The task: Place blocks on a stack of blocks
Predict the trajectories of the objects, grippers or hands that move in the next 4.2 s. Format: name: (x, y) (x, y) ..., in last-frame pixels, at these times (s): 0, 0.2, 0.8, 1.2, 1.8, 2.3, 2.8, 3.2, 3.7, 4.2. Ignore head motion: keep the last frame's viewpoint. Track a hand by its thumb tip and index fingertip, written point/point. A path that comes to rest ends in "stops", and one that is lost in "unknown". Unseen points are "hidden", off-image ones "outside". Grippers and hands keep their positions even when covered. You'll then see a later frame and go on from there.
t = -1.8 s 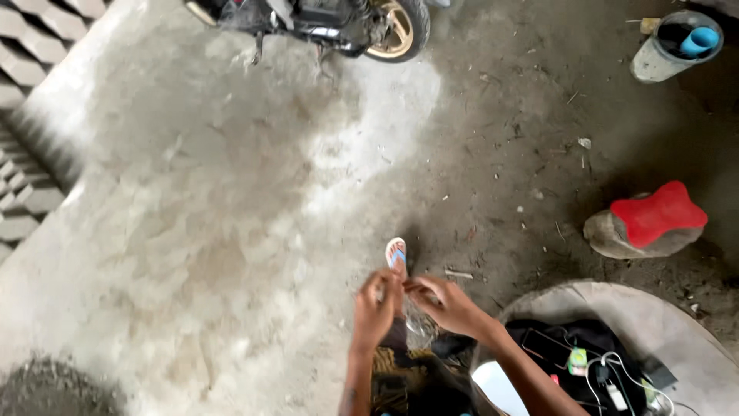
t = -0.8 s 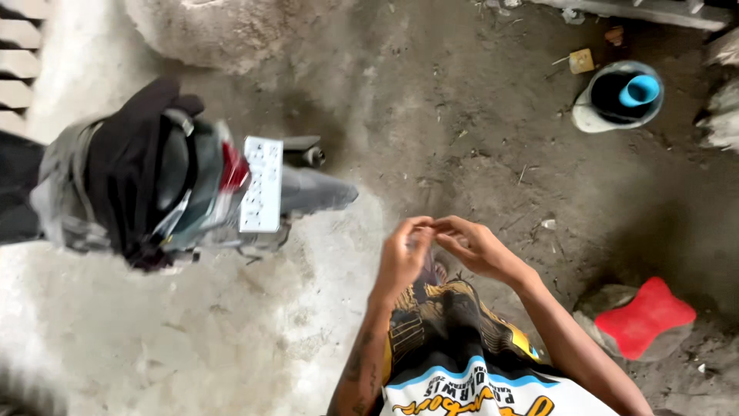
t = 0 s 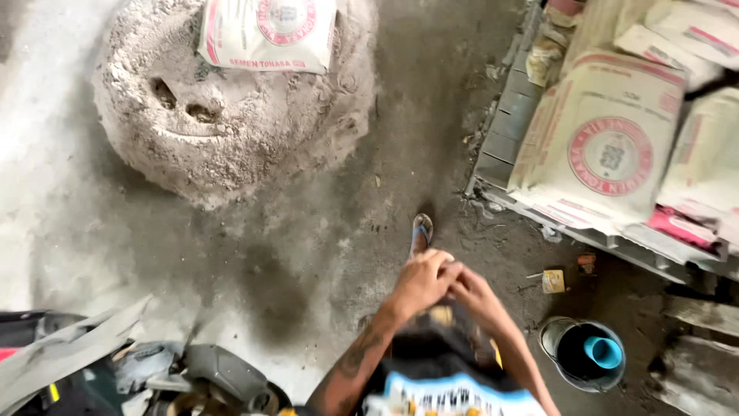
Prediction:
left hand: (458, 263)/(455, 254) (447, 127)/(440, 145) outside outside outside outside outside outside outside outside
right hand: (438, 274)/(429, 272) (442, 143)/(434, 140) outside outside outside outside outside outside outside outside

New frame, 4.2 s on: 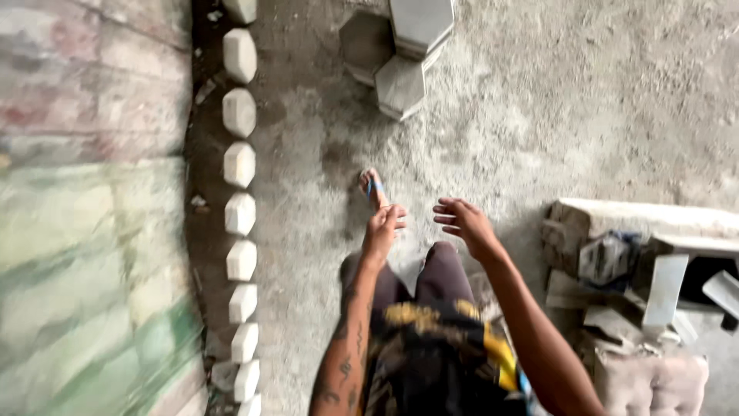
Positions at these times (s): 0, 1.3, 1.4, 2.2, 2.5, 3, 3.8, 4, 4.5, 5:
gray hexagonal concrete paving blocks: (401, 84) (406, 125) (405, 134) (395, 259) (412, 373) outside outside outside outside outside
left hand: (397, 205)/(402, 205) (389, 111)/(382, 130) (390, 125)/(385, 143) (374, 229)/(382, 231) (454, 374)/(457, 328) outside outside outside outside outside
right hand: (447, 201)/(438, 199) (421, 110)/(427, 122) (420, 112)/(428, 127) (426, 289)/(420, 280) outside outside outside outside outside outside

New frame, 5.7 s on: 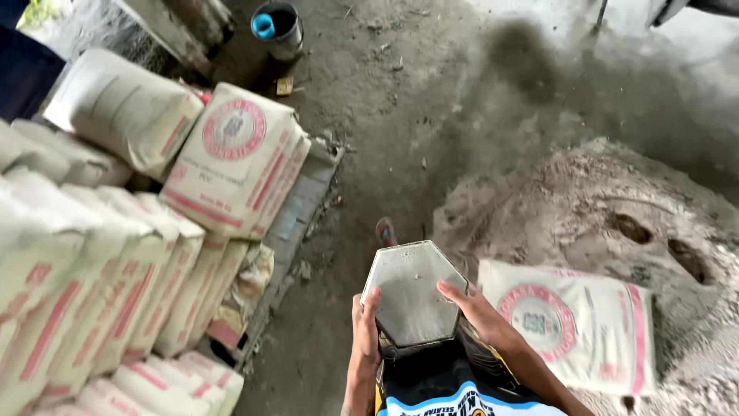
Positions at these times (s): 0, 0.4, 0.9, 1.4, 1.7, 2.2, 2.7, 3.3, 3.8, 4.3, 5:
gray hexagonal concrete paving blocks: (415, 294) (405, 92) outside outside outside outside outside outside outside outside outside
left hand: (373, 291)/(380, 295) (368, 78)/(373, 98) outside outside outside outside outside outside outside outside outside
right hand: (439, 285)/(438, 276) (428, 79)/(426, 95) outside outside outside outside outside outside outside outside outside

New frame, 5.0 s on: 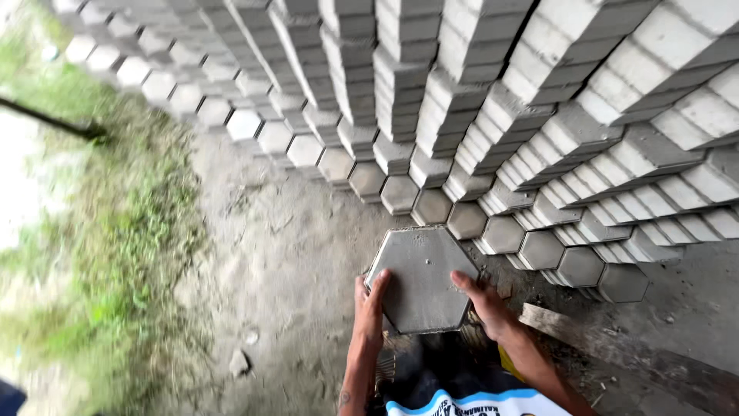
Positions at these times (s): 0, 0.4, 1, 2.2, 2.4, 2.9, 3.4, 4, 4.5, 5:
gray hexagonal concrete paving blocks: (421, 281) (463, 98) outside outside outside outside outside outside outside hidden
left hand: (382, 271)/(383, 272) (412, 64)/(380, 96) outside outside outside outside outside outside outside (642, 16)/(704, 4)
right hand: (458, 277)/(451, 270) (494, 141)/(513, 161) outside outside outside outside outside outside outside outside/(726, 12)

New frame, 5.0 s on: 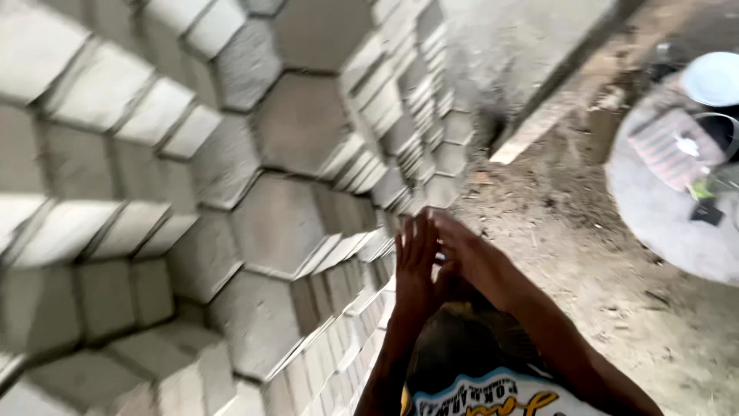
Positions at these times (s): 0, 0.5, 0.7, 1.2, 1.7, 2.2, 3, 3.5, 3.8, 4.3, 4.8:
left hand: (455, 265)/(435, 222) (560, 266)/(551, 235) (620, 250)/(626, 232) (720, 176)/(727, 171) outside outside outside outside outside outside outside
right hand: (481, 229)/(436, 206) (583, 264)/(554, 247) (660, 261)/(630, 249) (728, 183)/(699, 180) outside outside outside outside outside outside outside

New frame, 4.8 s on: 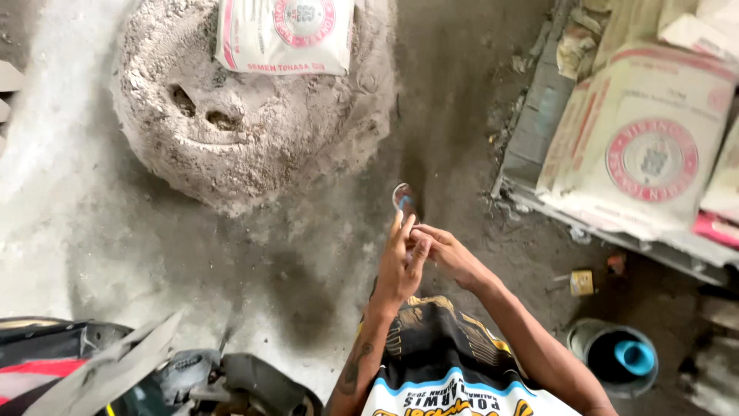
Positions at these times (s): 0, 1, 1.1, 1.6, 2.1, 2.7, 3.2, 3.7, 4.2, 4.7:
left hand: (432, 242)/(413, 215) outside outside outside outside outside outside outside outside outside
right hand: (412, 231)/(399, 232) outside outside outside outside outside outside outside outside outside

